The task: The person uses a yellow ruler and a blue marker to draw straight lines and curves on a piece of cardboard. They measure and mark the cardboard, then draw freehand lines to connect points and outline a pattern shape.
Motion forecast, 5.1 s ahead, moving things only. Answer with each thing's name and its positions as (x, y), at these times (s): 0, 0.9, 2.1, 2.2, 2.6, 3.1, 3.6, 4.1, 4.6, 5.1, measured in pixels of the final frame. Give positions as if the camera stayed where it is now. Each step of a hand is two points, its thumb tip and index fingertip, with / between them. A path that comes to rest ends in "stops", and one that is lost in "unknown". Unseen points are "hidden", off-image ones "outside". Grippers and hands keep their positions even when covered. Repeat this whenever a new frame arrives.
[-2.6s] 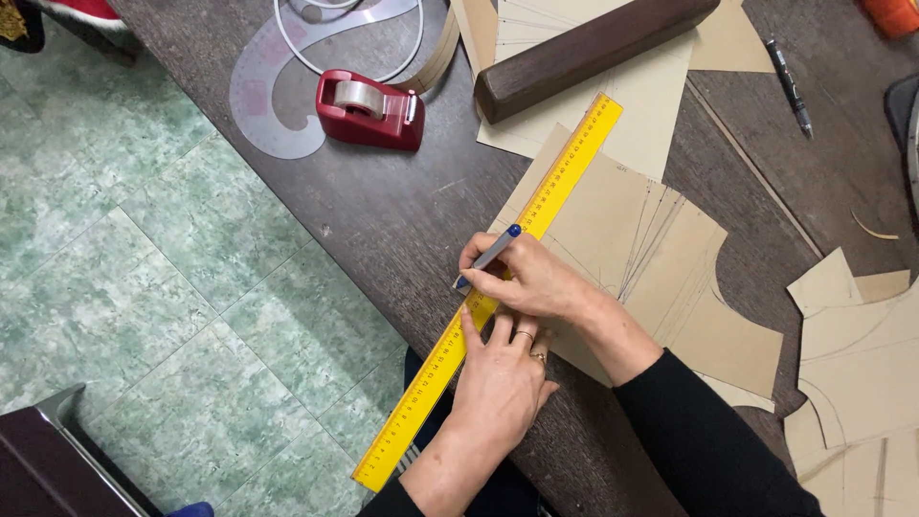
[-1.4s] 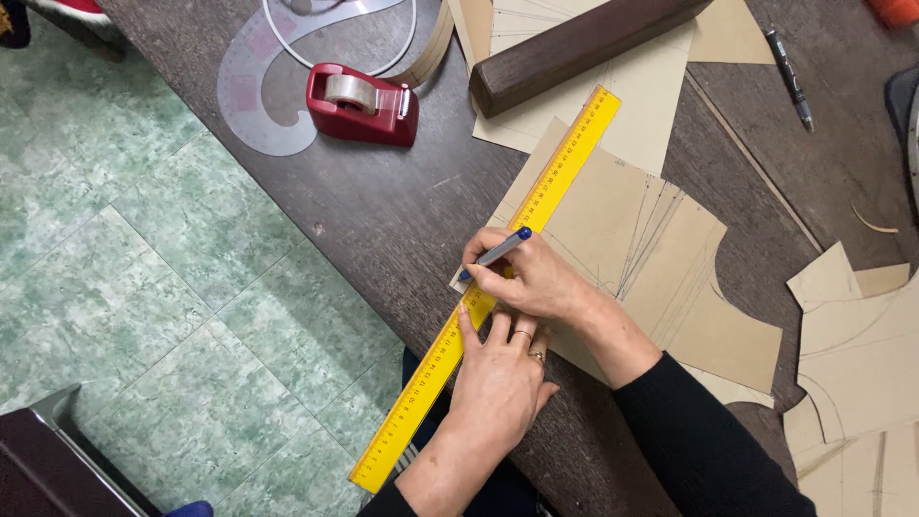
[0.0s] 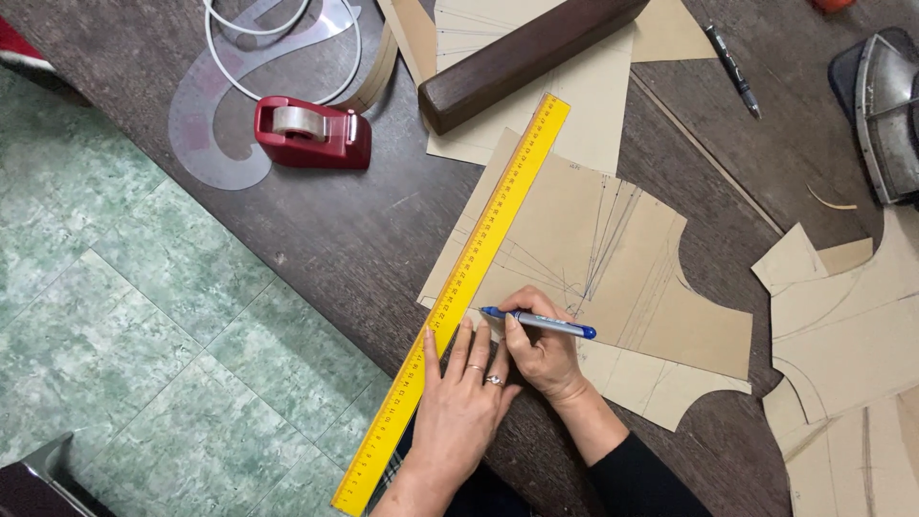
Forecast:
yellow ruler: (451, 304) (401, 272) stops
blue and silver pen: (538, 320) (538, 318) (533, 304) (571, 317) (673, 414) (712, 424) (718, 424) (718, 425) (723, 426) (769, 410)
left hand: (521, 387)/(508, 332) (507, 382)/(494, 326) (527, 394)/(502, 320) (525, 395)/(510, 330) (520, 396)/(508, 332) (516, 395)/(514, 334) (502, 385)/(508, 334) (577, 348)/(567, 360) (652, 376)/(667, 376) (644, 382)/(682, 365)
right hand: (507, 317)/(501, 311) (506, 310)/(501, 307) (504, 310)/(496, 305) (546, 322)/(540, 322) (646, 400)/(647, 375) (676, 408)/(695, 392) (682, 408)/(703, 398) (681, 410)/(706, 398) (687, 411)/(707, 399) (749, 387)/(737, 375)

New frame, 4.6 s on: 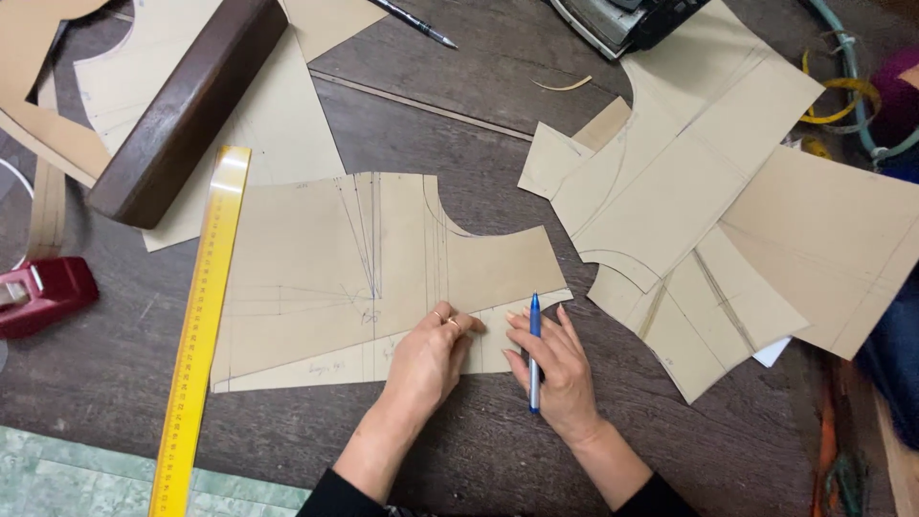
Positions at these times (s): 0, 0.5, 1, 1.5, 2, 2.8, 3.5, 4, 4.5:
blue and silver pen: (534, 352) (555, 320) (551, 320) (551, 319) (551, 318) (550, 314) (573, 379) (549, 392) (554, 380)
left hand: (465, 338)/(481, 330) (463, 346)/(491, 311) (461, 346)/(487, 312) (460, 346)/(487, 311) (465, 344)/(489, 311) (469, 334)/(484, 311) (472, 329)/(479, 331) (471, 377)/(477, 334) (456, 386)/(476, 336)
right hand: (503, 355)/(507, 337) (529, 309)/(521, 301) (525, 309)/(518, 306) (525, 310)/(517, 304) (526, 307)/(519, 303) (524, 304)/(518, 298) (560, 365)/(558, 340) (543, 377)/(545, 353) (546, 363)/(552, 340)

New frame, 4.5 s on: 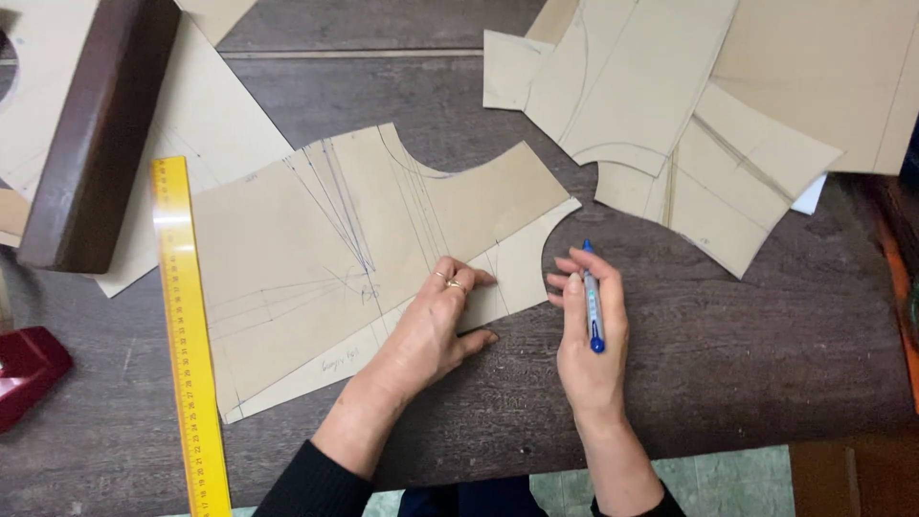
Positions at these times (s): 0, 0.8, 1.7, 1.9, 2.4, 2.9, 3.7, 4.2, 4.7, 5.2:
blue and silver pen: (592, 297) (608, 297) (615, 279) (616, 274) (608, 279) (611, 305) (631, 326) (627, 276) (623, 274) (620, 267)
right hand: (577, 282)/(575, 256) (591, 276)/(586, 257) (595, 260)/(594, 238) (594, 254)/(591, 234) (582, 261)/(576, 243) (591, 287)/(583, 258) (618, 317)/(606, 307) (617, 271)/(604, 263) (614, 273)/(598, 264) (609, 264)/(598, 263)

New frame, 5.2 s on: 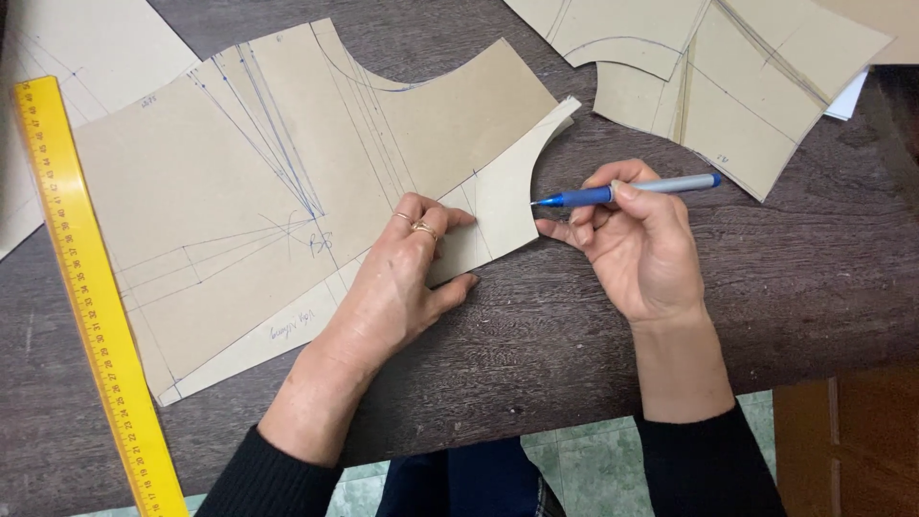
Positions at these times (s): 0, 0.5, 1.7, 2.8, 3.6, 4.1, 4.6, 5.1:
blue and silver pen: (627, 191) (584, 215) (563, 298) stops
left hand: (470, 286)/(470, 225) (466, 280)/(467, 238) (462, 274)/(446, 267) (460, 274)/(449, 265) (461, 273)/(458, 264) (458, 275)/(446, 269) (460, 271)/(458, 263) (461, 270)/(454, 265)
right hand: (614, 188)/(600, 187) (568, 217)/(550, 210) (527, 285)/(521, 280) stops

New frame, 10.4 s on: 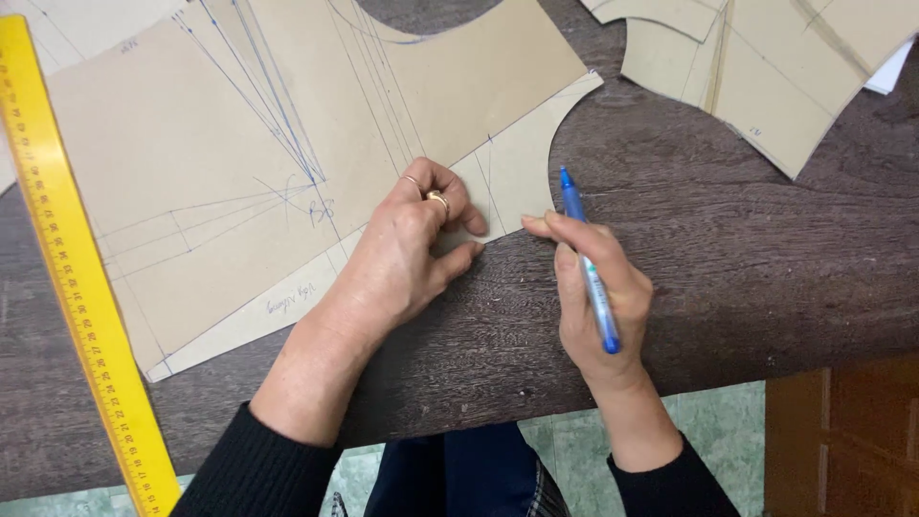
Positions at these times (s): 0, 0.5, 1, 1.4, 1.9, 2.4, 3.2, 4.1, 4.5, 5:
blue and silver pen: (589, 260) (561, 259) (586, 236) (548, 191) (540, 187) stops
narrow cream cardboard pattern piece: (340, 257) (281, 246) stops
left hand: (467, 249)/(448, 239) (474, 245)/(472, 232) (473, 243)/(478, 245) (475, 241)/(485, 236) (313, 339)/(300, 314) (228, 335)/(180, 307) (451, 241)/(436, 231) (453, 239)/(439, 229) (454, 247)/(438, 238) (462, 311)/(437, 276)
right hand: (564, 251)/(548, 218) (536, 247)/(514, 221) (544, 232)/(533, 195) (512, 210)/(501, 174) (497, 213)/(494, 183) (498, 209)/(492, 180) (500, 201)/(491, 184) (504, 211)/(494, 184) (504, 213)/(491, 182) (501, 212)/(492, 190)

